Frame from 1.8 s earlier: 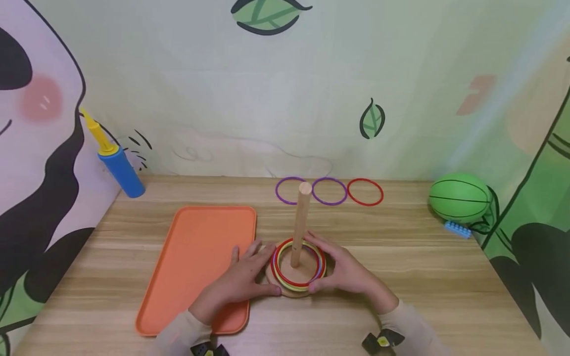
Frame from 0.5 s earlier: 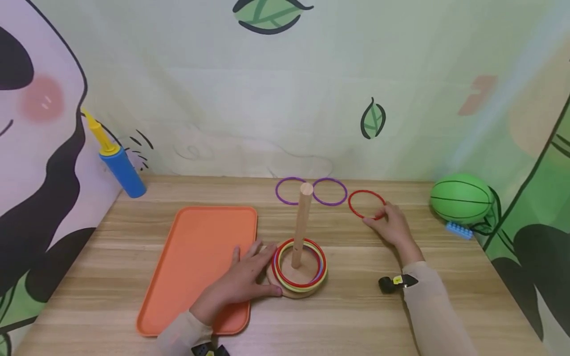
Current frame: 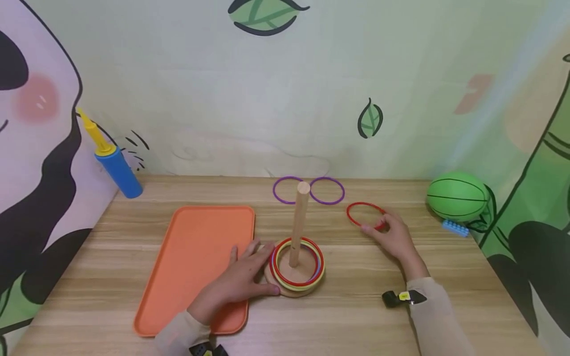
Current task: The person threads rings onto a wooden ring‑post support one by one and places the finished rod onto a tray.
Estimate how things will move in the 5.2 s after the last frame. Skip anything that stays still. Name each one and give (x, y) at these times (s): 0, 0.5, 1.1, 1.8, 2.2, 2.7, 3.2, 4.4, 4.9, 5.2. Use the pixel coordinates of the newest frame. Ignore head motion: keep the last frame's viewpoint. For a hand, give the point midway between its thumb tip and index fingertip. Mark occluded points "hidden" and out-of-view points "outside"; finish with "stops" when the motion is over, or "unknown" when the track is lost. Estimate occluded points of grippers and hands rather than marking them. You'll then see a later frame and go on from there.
red plastic ring: (367, 216) (360, 210) (360, 199) (361, 196) (360, 191) (360, 185) (356, 179) (339, 178) (332, 177) (325, 180)
right hand: (361, 224) (358, 218) (364, 211) (367, 207) (367, 205) (368, 199) (365, 194) (349, 193) (342, 192) (337, 194)

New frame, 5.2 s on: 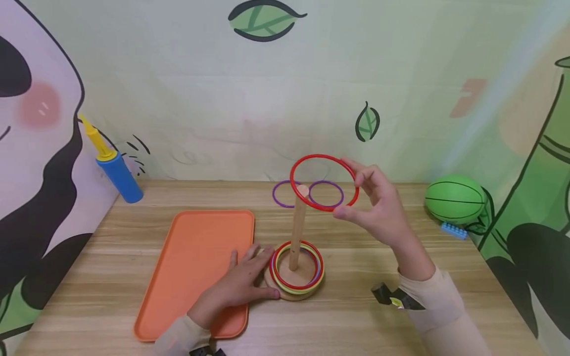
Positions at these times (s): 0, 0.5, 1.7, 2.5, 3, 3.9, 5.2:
red plastic ring: (324, 183) (318, 190) (312, 212) (309, 227) (308, 229) (308, 232) (303, 250)
right hand: (336, 197) (330, 204) (325, 226) (321, 239) (320, 242) (313, 242) (308, 249)

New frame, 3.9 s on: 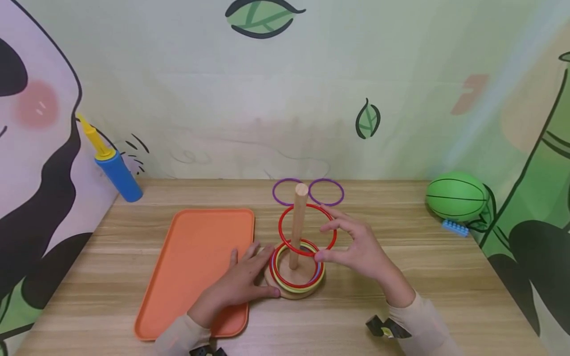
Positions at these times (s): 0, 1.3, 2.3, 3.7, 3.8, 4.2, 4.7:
red plastic ring: (308, 230) (303, 248) (299, 262) stops
right hand: (313, 241) (308, 248) (304, 258) (319, 223) (324, 221) (331, 214) (324, 212)

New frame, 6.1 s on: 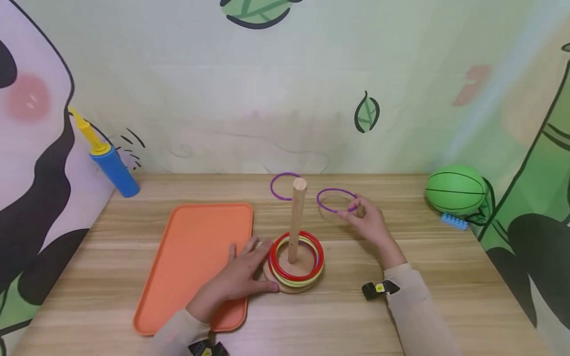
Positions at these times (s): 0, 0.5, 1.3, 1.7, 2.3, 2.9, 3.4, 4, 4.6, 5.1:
purple plastic ring: (338, 201) (339, 190) (341, 178) (346, 168) (342, 157) (330, 156) (314, 170) (304, 194) (304, 202) (303, 207)
right hand: (336, 209) (340, 198) (344, 191) (351, 182) (350, 173) (341, 172) (328, 186) (320, 211) (319, 220) (319, 225)

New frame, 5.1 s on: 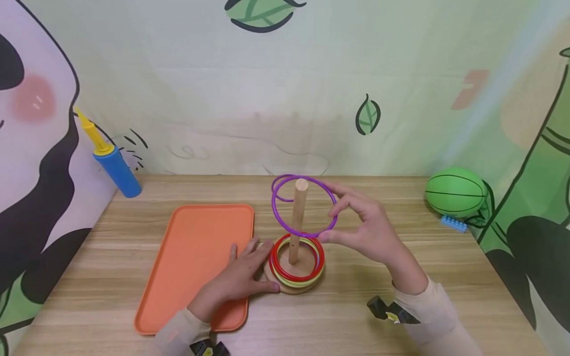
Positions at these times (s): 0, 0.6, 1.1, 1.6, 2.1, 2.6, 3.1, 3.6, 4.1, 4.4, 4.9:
purple plastic ring: (305, 207) (305, 216) (302, 224) (302, 231) (302, 236) (301, 241) (301, 242) (301, 247) (300, 250) stops
right hand: (320, 225) (319, 233) (316, 239) (314, 243) (313, 250) (311, 253) (311, 255) (311, 259) stops

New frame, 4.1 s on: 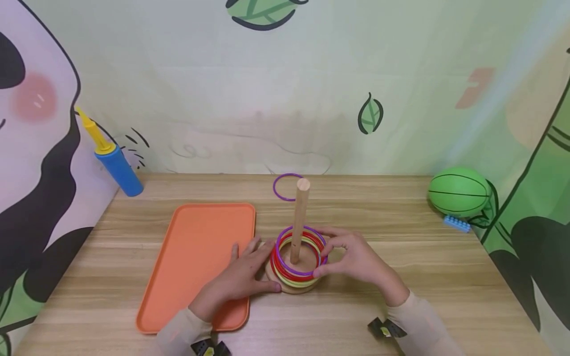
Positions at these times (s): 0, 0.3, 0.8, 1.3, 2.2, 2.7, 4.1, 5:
purple plastic ring: (290, 187) (290, 187) (290, 187) (290, 187) (290, 187) (290, 187) (326, 215) (333, 208)
right hand: (312, 261) (312, 262) (309, 260) (309, 251) (320, 212) (303, 202) (324, 226) (333, 219)

